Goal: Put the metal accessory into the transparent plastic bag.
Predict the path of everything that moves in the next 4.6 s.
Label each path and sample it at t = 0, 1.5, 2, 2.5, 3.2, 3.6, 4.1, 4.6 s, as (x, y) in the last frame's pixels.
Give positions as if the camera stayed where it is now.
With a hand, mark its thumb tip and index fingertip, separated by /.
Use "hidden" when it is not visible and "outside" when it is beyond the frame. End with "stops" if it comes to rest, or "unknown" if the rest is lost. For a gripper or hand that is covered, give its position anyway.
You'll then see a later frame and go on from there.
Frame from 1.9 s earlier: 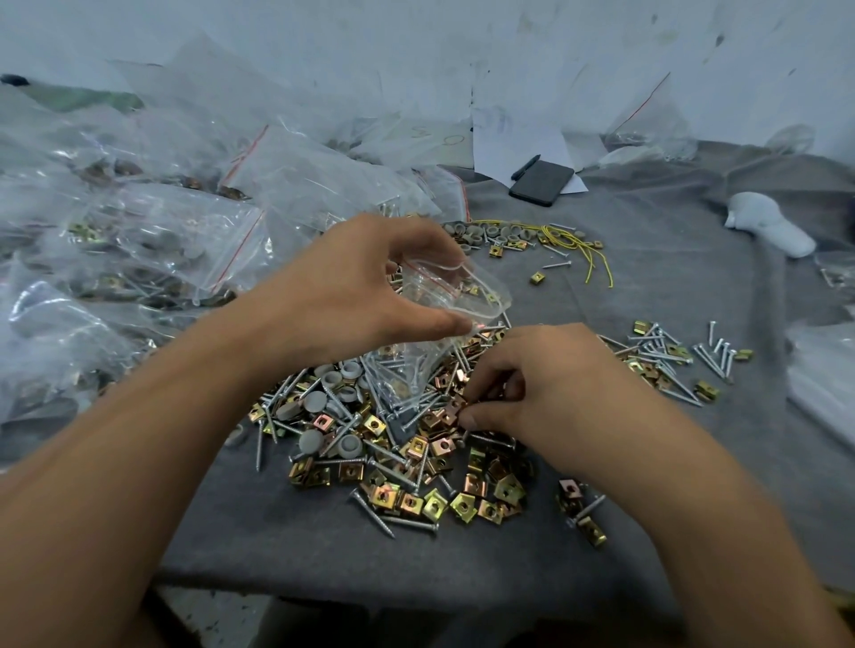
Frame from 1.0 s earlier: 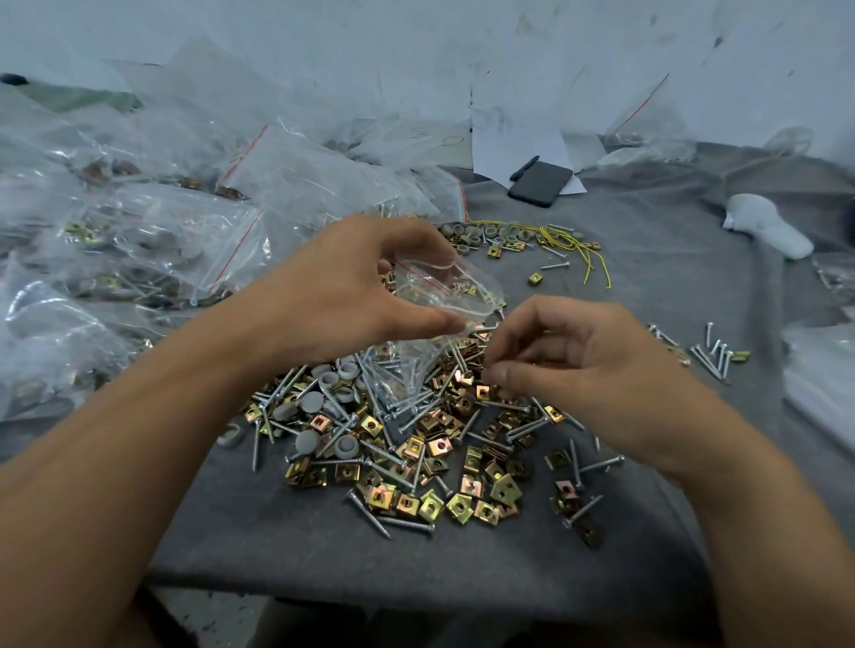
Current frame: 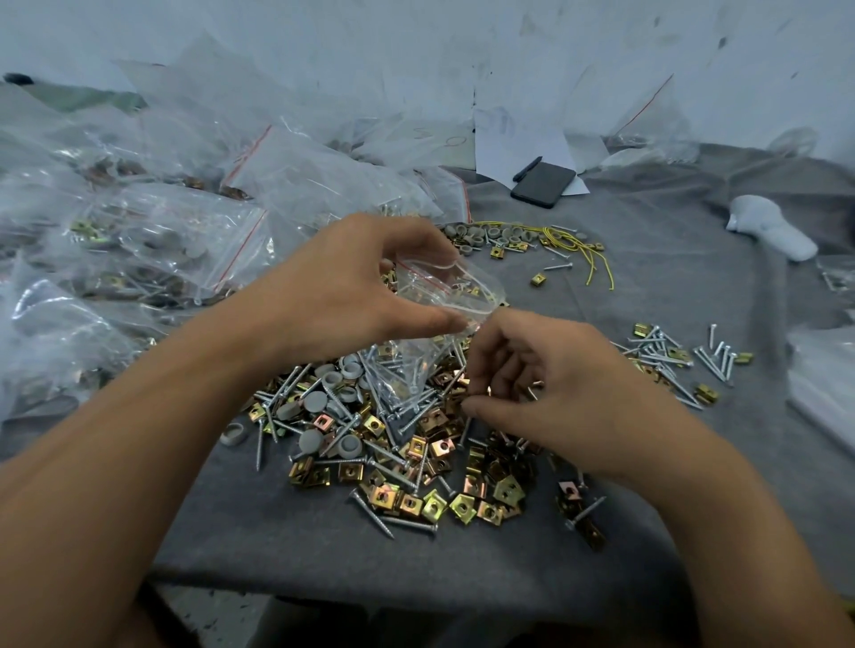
brass clip nut: hidden (554, 277) (562, 260) (561, 245) (581, 246) (592, 238) (626, 235) (542, 253)
brass clip nut: hidden hidden (543, 292) (551, 279) (579, 315) (581, 316) (577, 316) hidden
right hand: (467, 411)/(475, 380) (555, 292)/(539, 263) (559, 282)/(555, 254) (570, 266)/(544, 252) (589, 254)/(545, 254) (610, 242)/(562, 241) (655, 231)/(590, 245) (618, 228)/(564, 275)

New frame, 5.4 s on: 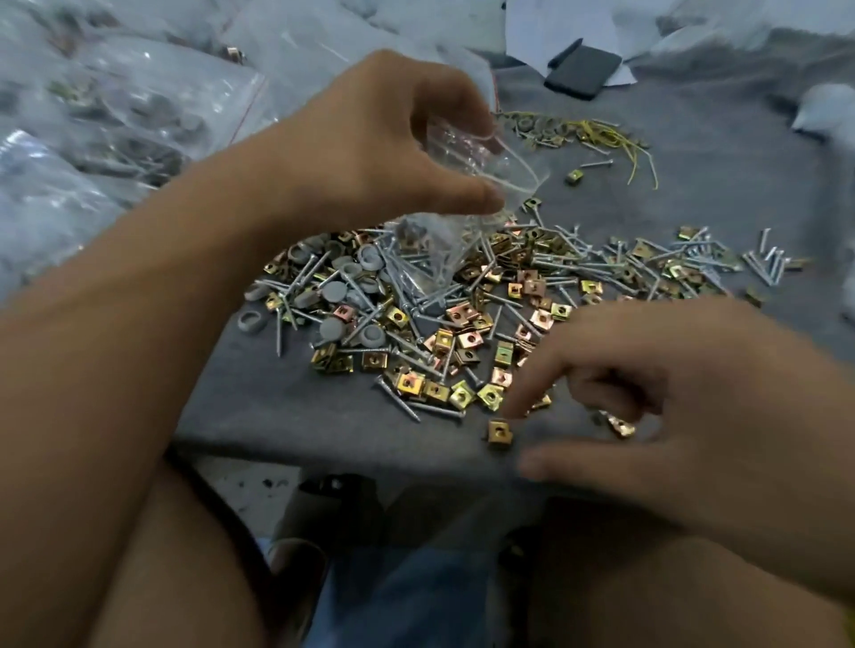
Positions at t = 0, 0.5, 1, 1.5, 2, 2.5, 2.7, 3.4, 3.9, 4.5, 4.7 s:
brass clip nut: hidden hidden hidden (617, 156) (562, 98) hidden hidden hidden hidden hidden hidden
brass clip nut: hidden hidden hidden hidden hidden hidden hidden (531, 240) (588, 121) (576, 197) (559, 246)
left hand: (502, 198)/(494, 132) (497, 199)/(489, 136) (506, 225)/(515, 145) (491, 224)/(491, 142) (522, 231)/(522, 157) (507, 216)/(495, 160) (489, 218)/(490, 158) (485, 222)/(486, 157) (488, 240)/(504, 166) (491, 230)/(500, 159) (495, 228)/(501, 158)
right hand: (499, 494)/(503, 416) (472, 450)/(482, 397) (533, 119)/(546, 101) (613, 181)/(549, 119) (557, 125)/(585, 71) (577, 154)/(597, 126) (494, 393)/(491, 338) (540, 258)/(536, 215) (594, 150)/(599, 82) (575, 216)/(581, 191) (558, 256)/(553, 243)

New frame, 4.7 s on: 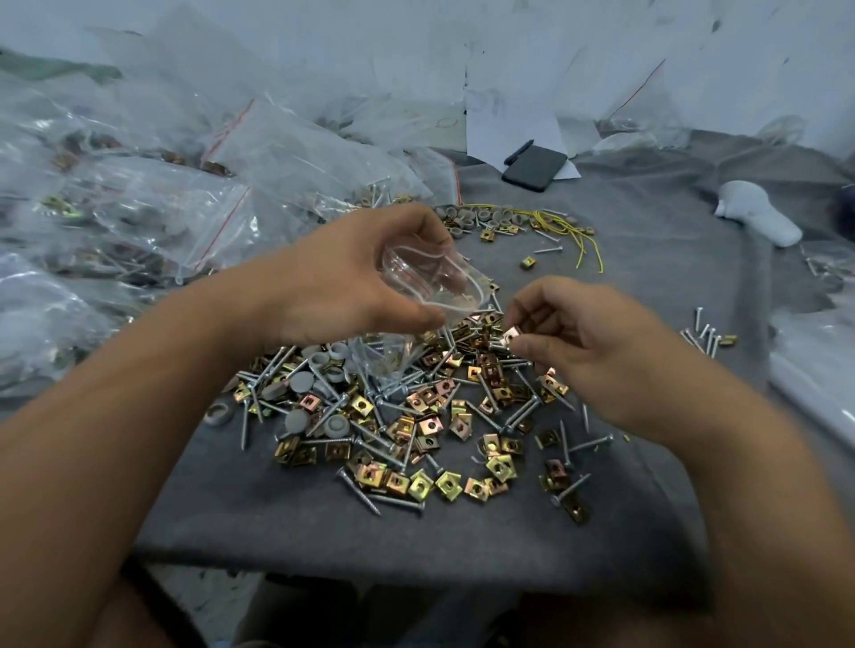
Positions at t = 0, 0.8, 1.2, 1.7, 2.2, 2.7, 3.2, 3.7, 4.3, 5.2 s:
small transparent zip bag with hardware: (417, 305) (411, 306) (416, 308) (422, 313) (381, 260) (327, 190) (296, 195) (227, 211) (226, 242) (242, 244)
brass clip nut: hidden (463, 415) (509, 296) (452, 276) hidden hidden hidden hidden hidden hidden
gray plastic caps: hidden hidden hidden hidden hidden hidden hidden hidden (330, 305) (328, 240)
left hand: (449, 324)/(452, 264) (442, 323)/(446, 265) (443, 330)/(452, 266) (449, 334)/(462, 275) (410, 235)/(405, 188) (306, 88)/(353, 74) (297, 97)/(322, 129) (204, 115)/(232, 143) (276, 210)/(278, 215) (298, 229)/(280, 197)
right hand: (510, 343)/(504, 334) (461, 424)/(465, 403) (527, 315)/(506, 288) (458, 284)/(461, 262) (528, 271)/(526, 277) (421, 307)/(412, 263) (404, 321)/(397, 313) (337, 337)/(318, 325) (331, 322)/(320, 295) (332, 238)/(330, 242)

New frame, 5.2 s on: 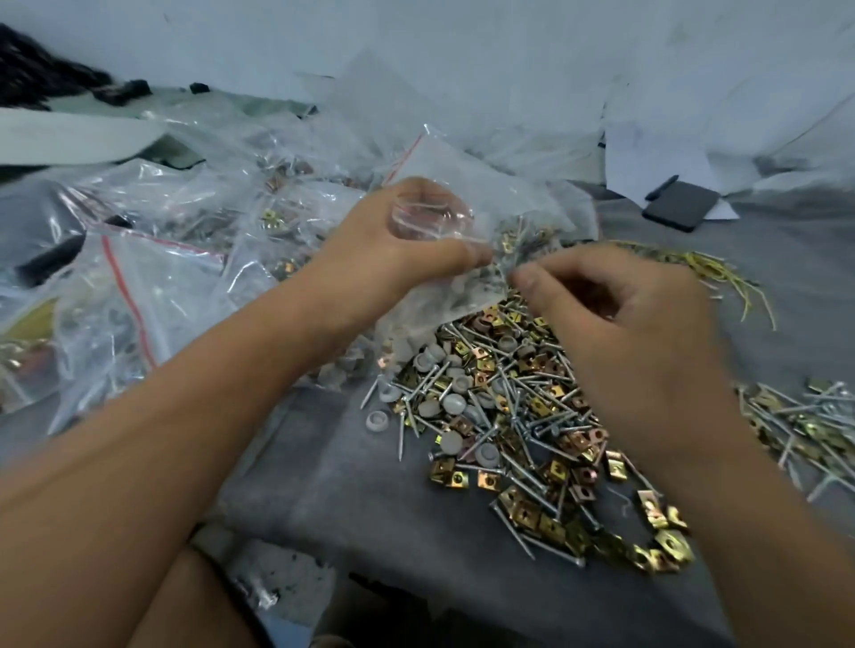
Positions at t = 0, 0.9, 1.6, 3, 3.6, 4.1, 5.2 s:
small transparent zip bag with hardware: (427, 271) (415, 261) (490, 315) (392, 257) (377, 253) (441, 276) (507, 317)
gray plastic caps: (516, 277) (455, 406) (552, 268) hidden hidden hidden hidden
gray plastic cap: hidden hidden hidden (408, 398) (461, 330) (523, 251) hidden
left hand: (485, 264)/(464, 230) (466, 242)/(443, 213) (511, 345)/(520, 288) (431, 235)/(413, 203) (438, 228)/(406, 194) (497, 269)/(475, 230) unknown
right hand: (522, 275)/(515, 278) (447, 421)/(452, 395) (547, 288)/(546, 279) (406, 412)/(412, 387) (380, 405)/(395, 396) (543, 227)/(532, 267) (579, 264)/(532, 270)

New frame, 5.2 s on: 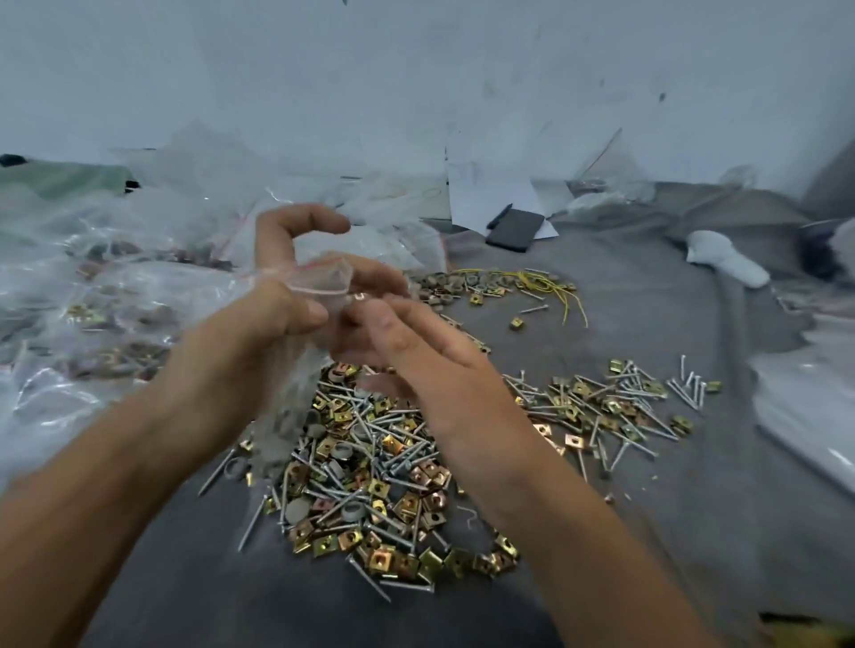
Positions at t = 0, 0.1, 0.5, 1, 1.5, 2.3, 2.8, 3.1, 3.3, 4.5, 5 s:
small transparent zip bag with hardware: (321, 374) (327, 378) (373, 397) (417, 375) (428, 378) (422, 374) (418, 371) (413, 373) (410, 370) (447, 349) (528, 304)
right hand: (370, 318)/(346, 324) (375, 320)/(353, 324) (386, 333)/(371, 320) (447, 305)/(451, 301) (435, 325)/(443, 305) (443, 324)/(451, 313) (450, 322)/(460, 309) (448, 327)/(455, 314) (454, 319)/(462, 302) (509, 281)/(520, 264) unknown

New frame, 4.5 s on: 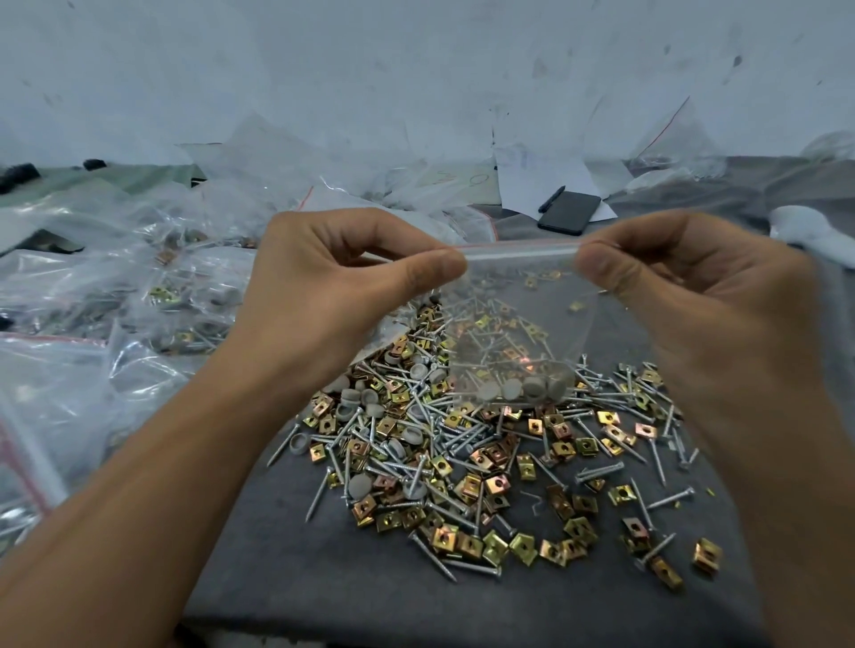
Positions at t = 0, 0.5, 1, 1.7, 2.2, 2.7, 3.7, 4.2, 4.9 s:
small transparent zip bag with hardware: (516, 325) (600, 280) (296, 239) hidden hidden hidden hidden hidden hidden
small empty transparent zip bag: hidden hidden hidden hidden outside outside outside outside (605, 313)
left hand: (457, 270)/(445, 269) (585, 382)/(617, 360) (296, 229)/(320, 212) (181, 219)/(246, 223) (407, 272)/(438, 291) (400, 279)/(454, 301) (414, 244)/(465, 276) (421, 243)/(476, 276) (619, 324)/(600, 300)

